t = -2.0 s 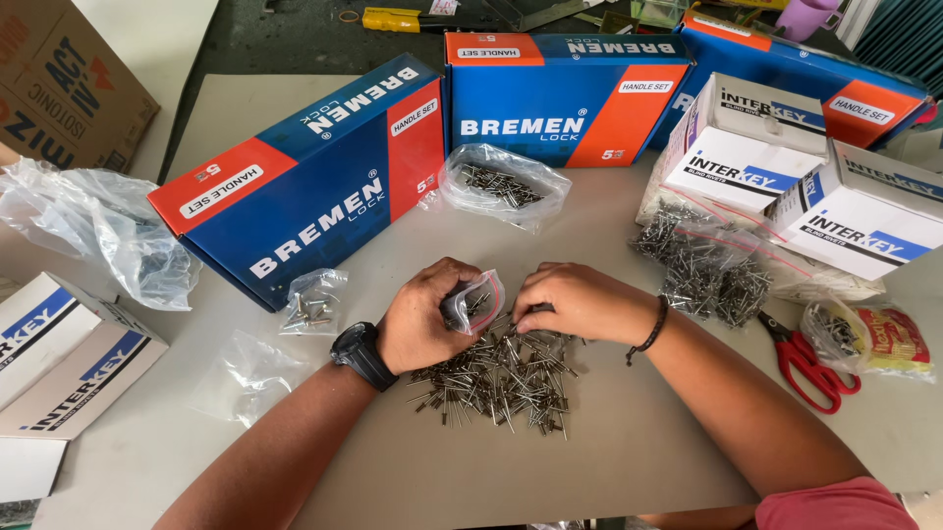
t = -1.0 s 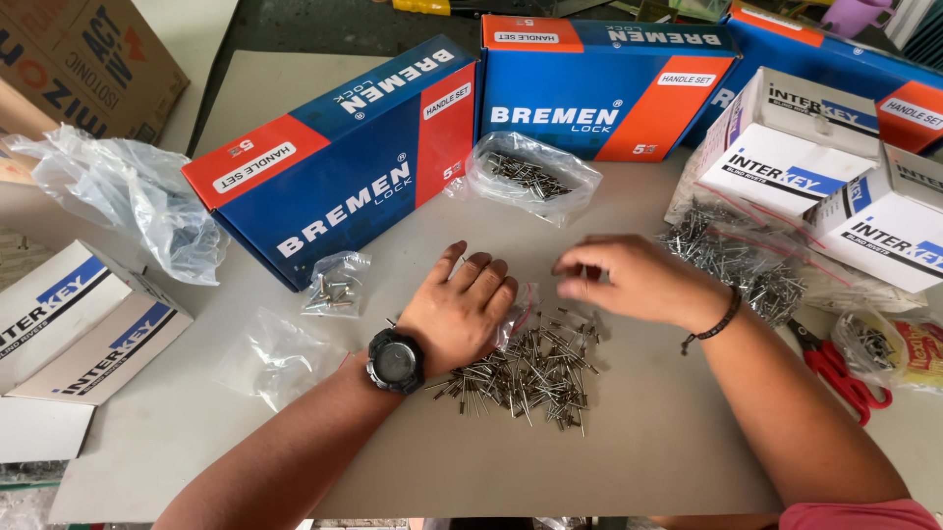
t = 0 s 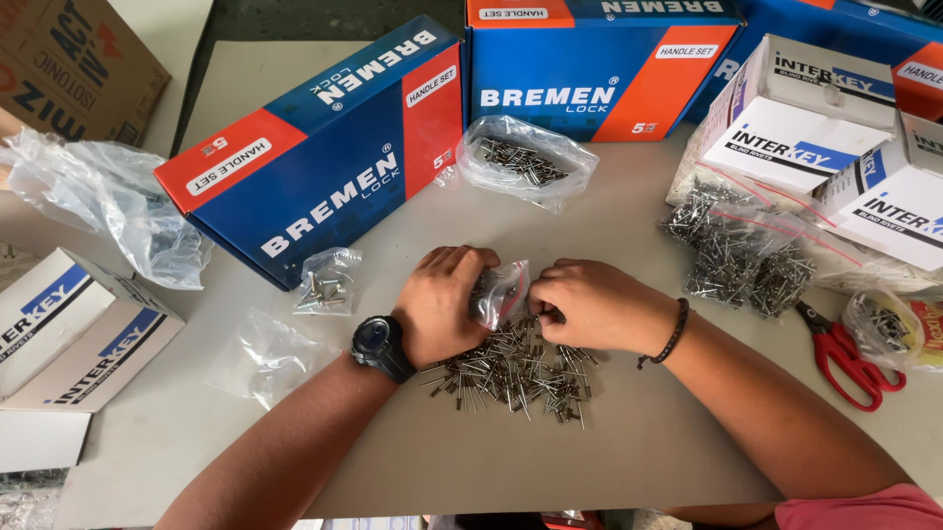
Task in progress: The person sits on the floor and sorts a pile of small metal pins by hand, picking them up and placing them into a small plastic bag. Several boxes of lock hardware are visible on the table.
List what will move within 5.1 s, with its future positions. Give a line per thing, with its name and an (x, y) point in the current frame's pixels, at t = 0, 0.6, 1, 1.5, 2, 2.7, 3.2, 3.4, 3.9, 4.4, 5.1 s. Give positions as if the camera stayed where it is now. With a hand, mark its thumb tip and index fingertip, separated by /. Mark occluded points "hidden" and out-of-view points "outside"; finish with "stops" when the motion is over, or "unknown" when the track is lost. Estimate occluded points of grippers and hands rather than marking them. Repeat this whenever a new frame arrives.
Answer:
small zip bag of metal pins: (500, 294) (425, 242) (444, 234) (399, 236) (346, 221) (355, 231) (396, 242) (429, 260) (474, 280) (413, 244) (405, 239)
pile of loose metal pins: (511, 370) (511, 370) (511, 370) (505, 359) (513, 328) (518, 355) (518, 360) (517, 353) (526, 340) (517, 361) (541, 333)
left hand: (497, 294)/(497, 263) (437, 218)/(443, 215) (484, 270)/(448, 209) (436, 248)/(416, 208) (385, 231)/(363, 190) (386, 239)/(374, 204) (411, 250)/(400, 219) (438, 268)/(432, 231) (477, 284)/(468, 257) (436, 249)/(422, 229) (442, 247)/(419, 226)
right hand: (542, 318)/(550, 317) (540, 311)/(543, 310) (560, 284)/(548, 276) (543, 419)/(529, 327) (430, 430)/(392, 363) (442, 349)/(429, 315) (466, 316)/(453, 299) (522, 324)/(496, 305) (563, 314)/(561, 251) (495, 323)/(471, 304) (457, 343)/(452, 327)

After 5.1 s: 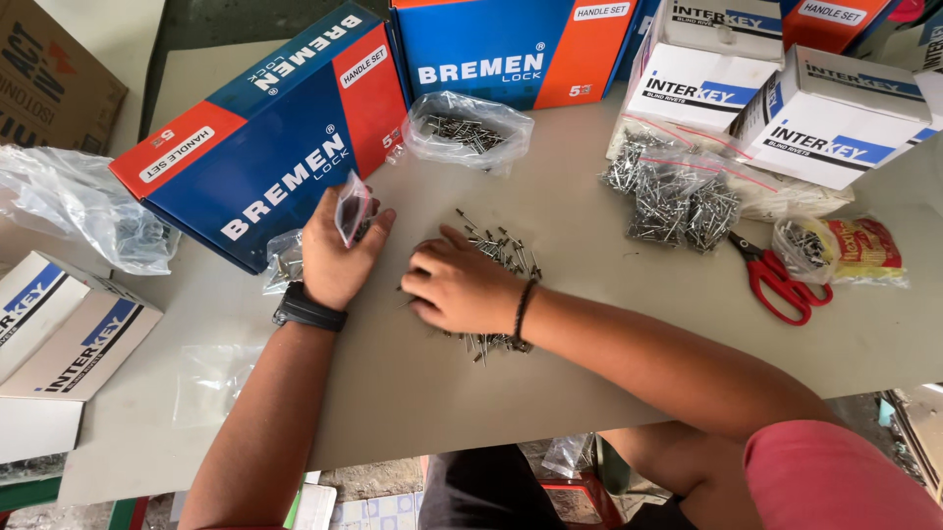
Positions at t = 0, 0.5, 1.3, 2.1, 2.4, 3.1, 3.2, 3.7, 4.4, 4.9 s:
small zip bag of metal pins: (354, 211) (413, 240) (412, 264) (432, 262) (451, 279) (454, 281) (454, 279) (450, 276) (454, 278) (443, 270)
left hand: (390, 215)/(366, 198) (430, 265)/(410, 223) (437, 302)/(406, 241) (452, 288)/(439, 246) (467, 295)/(458, 254) (469, 296)/(458, 255) (470, 298)/(461, 254) (470, 292)/(459, 246) (459, 301)/(459, 258) (458, 287)/(453, 246)
right hand: (415, 304)/(410, 290) (543, 270)/(528, 251) (556, 325)/(552, 299) (560, 295)/(562, 287) (551, 275)/(543, 267) (546, 233)/(538, 223) (553, 234)/(547, 221) (504, 266)/(492, 259) (544, 303)/(547, 252) (548, 260)/(547, 258)

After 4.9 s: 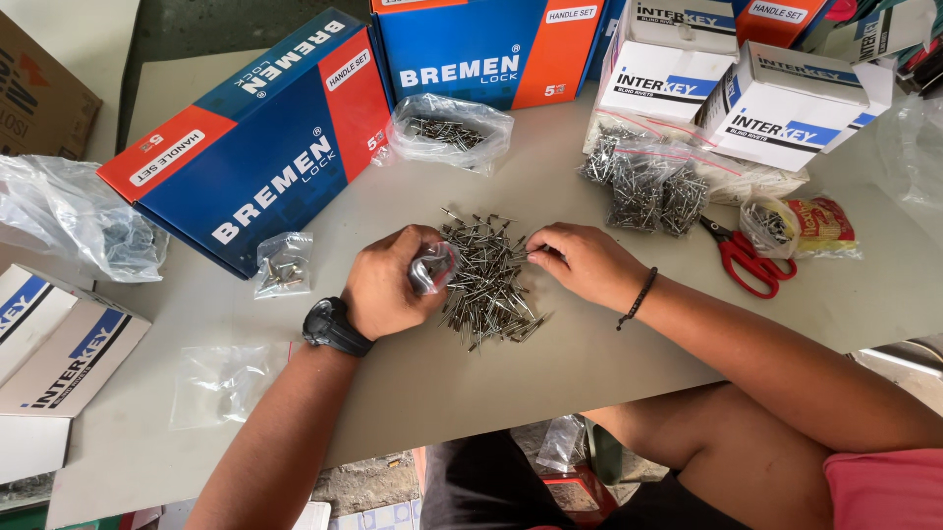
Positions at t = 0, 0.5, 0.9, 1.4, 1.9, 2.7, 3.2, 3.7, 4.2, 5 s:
left hand: (448, 282)/(441, 243) (459, 291)/(446, 246) (463, 289)/(450, 242) (459, 286)/(448, 254) (462, 289)/(455, 257) (459, 287)/(452, 250) (458, 287)/(452, 255) (458, 293)/(453, 255) (455, 285)/(448, 241) (451, 283)/(431, 205)
right hand: (533, 254)/(531, 251) (497, 263)/(486, 253) (520, 241)/(512, 227) (537, 268)/(541, 271) (537, 253)/(535, 246) (524, 261)/(513, 241) (542, 259)/(553, 256) (485, 282)/(482, 278) (524, 283)/(513, 259) (529, 261)/(525, 263)

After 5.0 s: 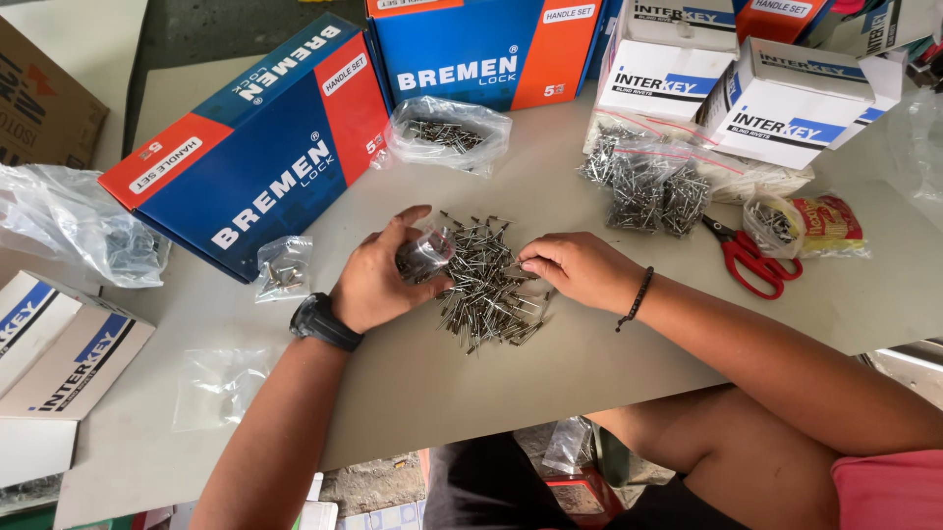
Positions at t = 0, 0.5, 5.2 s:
small zip bag of metal pins: (424, 255) (438, 268) (428, 280)
left hand: (450, 285)/(428, 208) (460, 287)/(449, 242) (601, 415)/(620, 417)
right hand: (528, 262)/(524, 264) (538, 245)/(532, 237) (512, 218)/(508, 215)

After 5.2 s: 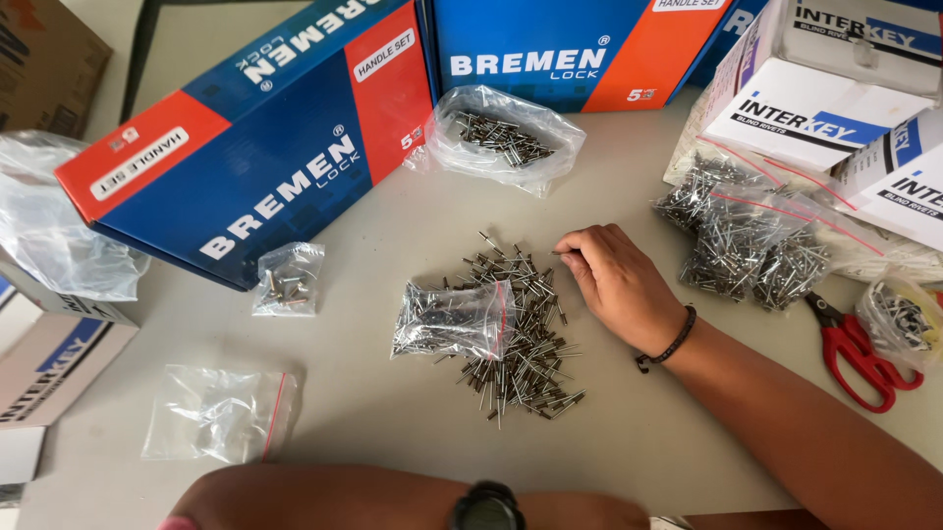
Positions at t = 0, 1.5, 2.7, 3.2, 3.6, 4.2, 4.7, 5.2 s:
small zip bag of metal pins: (452, 319) (493, 314) (473, 297) (475, 299) (474, 299) (475, 301) (469, 285) (467, 282)
left hand: outside (515, 348)/(506, 269) (490, 327)/(470, 262) (495, 329)/(470, 259) (490, 327)/(470, 269) (482, 313)/(470, 271) (486, 306)/(467, 259) (483, 301)/(467, 260)
right hand: (567, 259)/(562, 254) (543, 286)/(542, 250) (548, 295)/(546, 285) (563, 265)/(559, 252) (568, 266)/(552, 253) (561, 314)/(555, 241) (517, 404)/(488, 340) (498, 426)/(476, 406)

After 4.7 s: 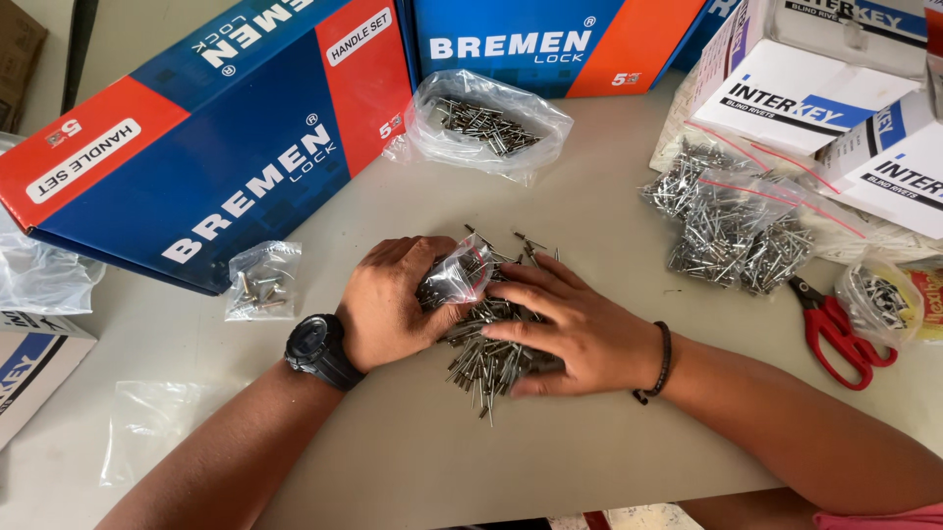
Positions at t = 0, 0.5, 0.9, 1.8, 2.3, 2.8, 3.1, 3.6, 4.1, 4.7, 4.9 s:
small zip bag of metal pins: (458, 274) (456, 271) (463, 271) (457, 272) (463, 284) (430, 243) (380, 221) (378, 234) (412, 245) (404, 230) (416, 227)
pile of loose metal pins: (495, 330) (500, 312) (502, 318) (505, 320) (505, 320) (502, 304) (479, 304) (496, 283) (508, 296) (497, 298) (495, 309)
left hand: (478, 295)/(458, 248) (476, 291)/(457, 248) (483, 287)/(468, 249) (480, 284)/(467, 251) (479, 299)/(463, 259) (447, 254)/(443, 235) (394, 226)/(398, 212) (398, 232)/(391, 215) (434, 246)/(423, 225) (429, 233)/(415, 208) (436, 241)/(415, 209)
right hand: (513, 395)/(481, 330) (495, 418)/(471, 399) (521, 310)/(506, 289) (533, 297)/(524, 289) (541, 277)/(539, 264) (509, 453)/(472, 407) (475, 361)/(450, 323) (427, 356)/(413, 315) (556, 357)/(547, 265) (492, 267)/(459, 223) (457, 295)/(427, 272)

